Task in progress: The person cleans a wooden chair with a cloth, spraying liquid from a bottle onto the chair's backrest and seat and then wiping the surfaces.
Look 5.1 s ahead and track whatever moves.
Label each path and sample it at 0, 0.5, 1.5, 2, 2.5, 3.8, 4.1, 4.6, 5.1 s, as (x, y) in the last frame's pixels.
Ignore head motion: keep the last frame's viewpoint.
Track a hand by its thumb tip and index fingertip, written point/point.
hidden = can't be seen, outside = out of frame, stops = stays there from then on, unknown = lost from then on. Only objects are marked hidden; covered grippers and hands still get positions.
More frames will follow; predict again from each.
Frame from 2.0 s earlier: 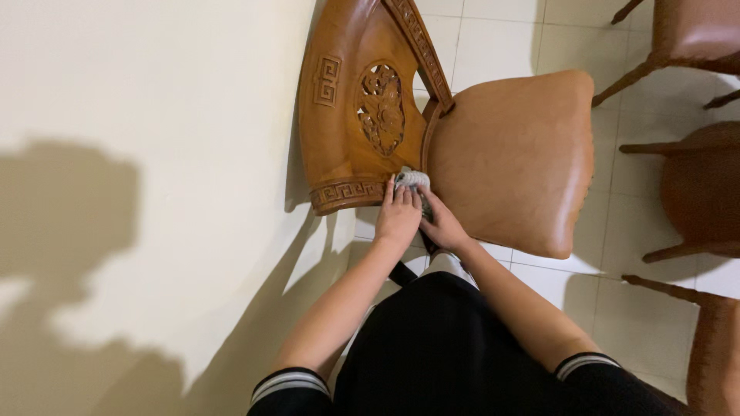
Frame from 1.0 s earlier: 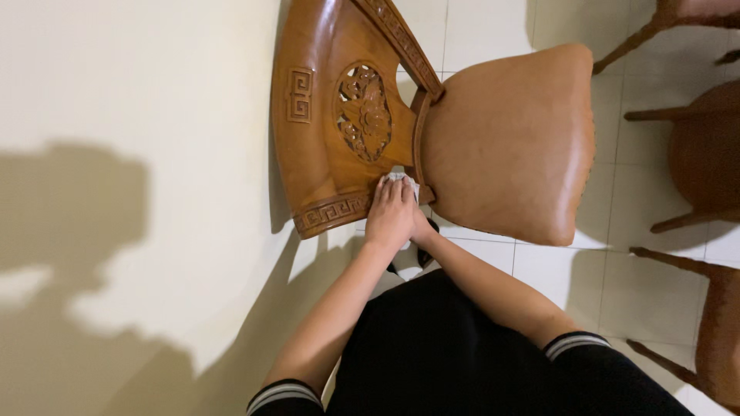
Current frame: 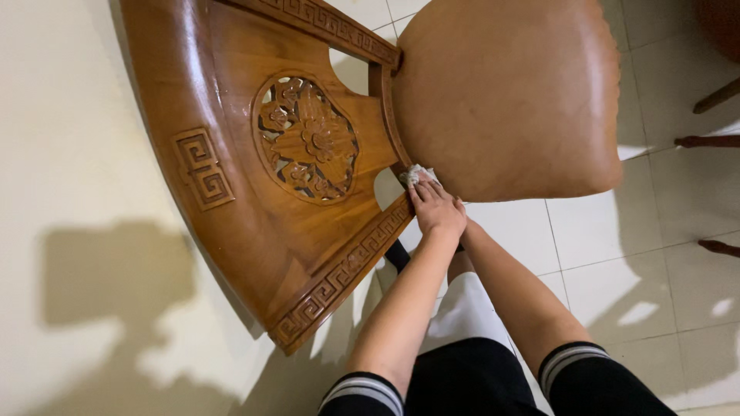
green and white checkered cloth: (421, 178) (422, 181) (402, 212) (415, 180) (420, 176) (492, 203) (506, 196) (479, 189) (501, 212)
left hand: (458, 199)/(429, 176) (456, 209)/(435, 185) (442, 262)/(404, 219) (457, 202)/(423, 176) (461, 201)/(435, 176) (480, 207)/(462, 191) (522, 247)/(486, 187) (473, 224)/(491, 199) (485, 220)/(499, 208)
right hand: (420, 210)/(419, 192) (424, 212)/(421, 192) (435, 247)/(409, 223) (437, 197)/(424, 184) (432, 193)/(424, 181) (520, 172)/(504, 172) (542, 163)/(521, 158) (522, 236)/(525, 179) (493, 237)/(495, 198)

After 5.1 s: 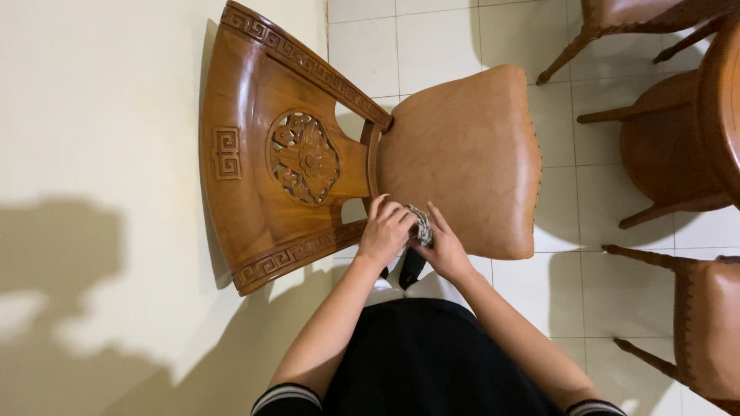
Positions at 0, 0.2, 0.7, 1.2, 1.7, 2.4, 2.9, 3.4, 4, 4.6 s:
green and white checkered cloth: (420, 225) (419, 218) (417, 178) (387, 133) (384, 80) (374, 102) (395, 113) (392, 105) (373, 109) (346, 87)
left hand: (407, 229)/(417, 221) (410, 229)/(394, 217) (429, 190)/(417, 191) (391, 125)/(378, 122) (385, 97)/(391, 83) (374, 124)/(373, 95) (395, 131)/(393, 113) (397, 127)/(392, 114) (371, 128)/(364, 107) (346, 117)/(339, 81)
right hand: (413, 244)/(418, 216) (427, 237)/(432, 208) (420, 220)/(416, 197) (368, 178)/(398, 131) (367, 113)/(390, 95) (358, 132)/(366, 114) (386, 140)/(387, 125) (385, 120)/(388, 108) (371, 141)/(375, 129) (341, 124)/(346, 104)

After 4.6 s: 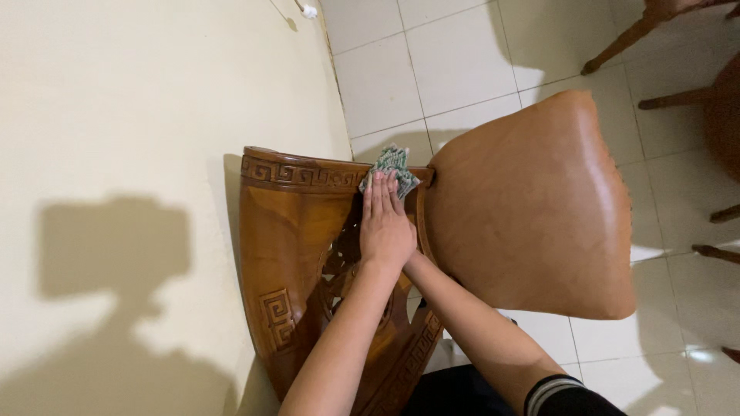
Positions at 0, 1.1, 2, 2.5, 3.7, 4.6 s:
green and white checkered cloth: (390, 170) (434, 163) (428, 194) (436, 242) (431, 236) (424, 182)
left hand: (400, 217)/(386, 176) (451, 193)/(434, 170) (457, 226)/(437, 208) (469, 277)/(445, 259) (456, 265)/(435, 244) (440, 210)/(428, 185)
right hand: (385, 207)/(386, 180) (441, 194)/(432, 182) (422, 247)/(418, 225) (437, 285)/(437, 255) (424, 287)/(422, 266) (417, 212)/(424, 193)

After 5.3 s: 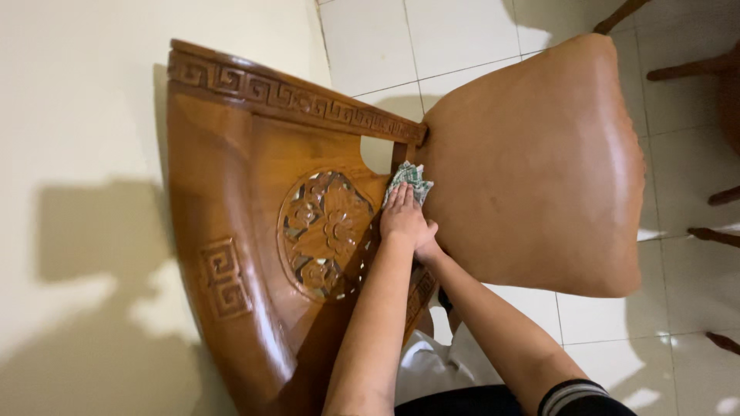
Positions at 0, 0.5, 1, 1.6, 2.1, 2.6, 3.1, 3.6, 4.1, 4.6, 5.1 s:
green and white checkered cloth: (408, 183) (397, 210) (407, 185) (391, 187) (368, 187) (399, 181) (409, 173) (410, 211) (389, 234) (390, 227) (400, 205)
left hand: (431, 223)/(412, 195) (426, 247)/(399, 220) (425, 222)/(408, 191) (412, 231)/(390, 195) (389, 234)/(369, 203) (416, 222)/(400, 194) (429, 211)/(415, 182) (432, 251)/(418, 227) (420, 281)/(398, 244) (420, 275)/(396, 245) (429, 244)/(409, 212)
right hand: (397, 232)/(392, 220) (390, 254)/(383, 237) (395, 225)/(385, 213) (378, 228)/(375, 210) (353, 227)/(351, 205) (380, 224)/(380, 206) (397, 222)/(395, 206) (399, 255)/(397, 238) (381, 278)/(375, 258) (384, 272)/(379, 254) (389, 244)/(386, 230)

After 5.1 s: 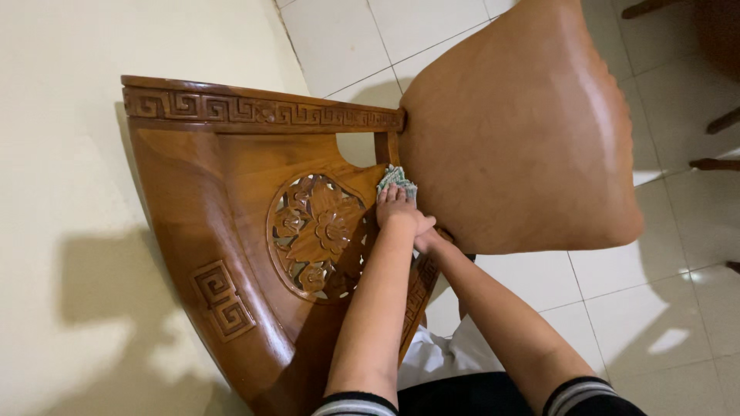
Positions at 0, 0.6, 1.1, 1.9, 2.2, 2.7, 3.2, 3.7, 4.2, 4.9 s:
green and white checkered cloth: (397, 184) (395, 198) (371, 231) (537, 293) (569, 295) (551, 293) (553, 302) (554, 296) (566, 295) (566, 301)
left hand: (431, 218)/(407, 190) (432, 235)/(405, 209) (425, 276)/(387, 256) (507, 318)/(463, 280) (534, 315)/(528, 298) (554, 329)/(547, 314) (563, 346)/(518, 281) (547, 323)/(537, 294) (538, 315)/(532, 288) (553, 337)/(532, 305)
right hand: (393, 225)/(387, 212) (394, 239)/(387, 224) (388, 263)/(379, 257) (594, 294)/(544, 269) (652, 290)/(609, 259) (577, 318)/(564, 275) (595, 295)/(563, 272) (600, 320)/(578, 290) (626, 297)/(590, 268) (657, 269)/(599, 241)

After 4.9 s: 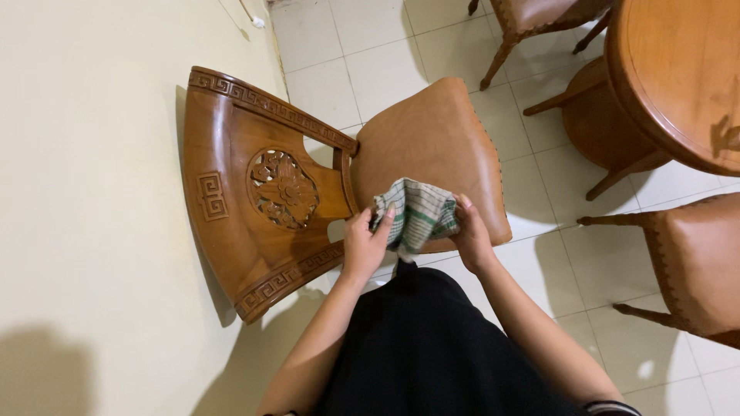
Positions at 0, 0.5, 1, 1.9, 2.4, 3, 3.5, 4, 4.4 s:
green and white checkered cloth: (415, 215) (400, 218) (404, 223) (271, 250) (267, 259) (261, 232) (252, 205) (239, 157) (238, 114)
left hand: (390, 211)/(389, 207) (365, 207)/(361, 209) (376, 229)/(368, 225) (289, 291)/(258, 286) (282, 295)/(262, 301) (279, 275)/(269, 260) (284, 240)/(248, 222) (266, 196)/(234, 176) (258, 157)/(230, 135)
right hand: (468, 201)/(446, 194) (440, 216)/(432, 211) (447, 212)/(438, 207) (298, 214)/(292, 189) (287, 264)/(281, 235) (288, 260)/(283, 232) (280, 237)/(267, 213) (260, 202)/(247, 173) (253, 159)/(248, 126)

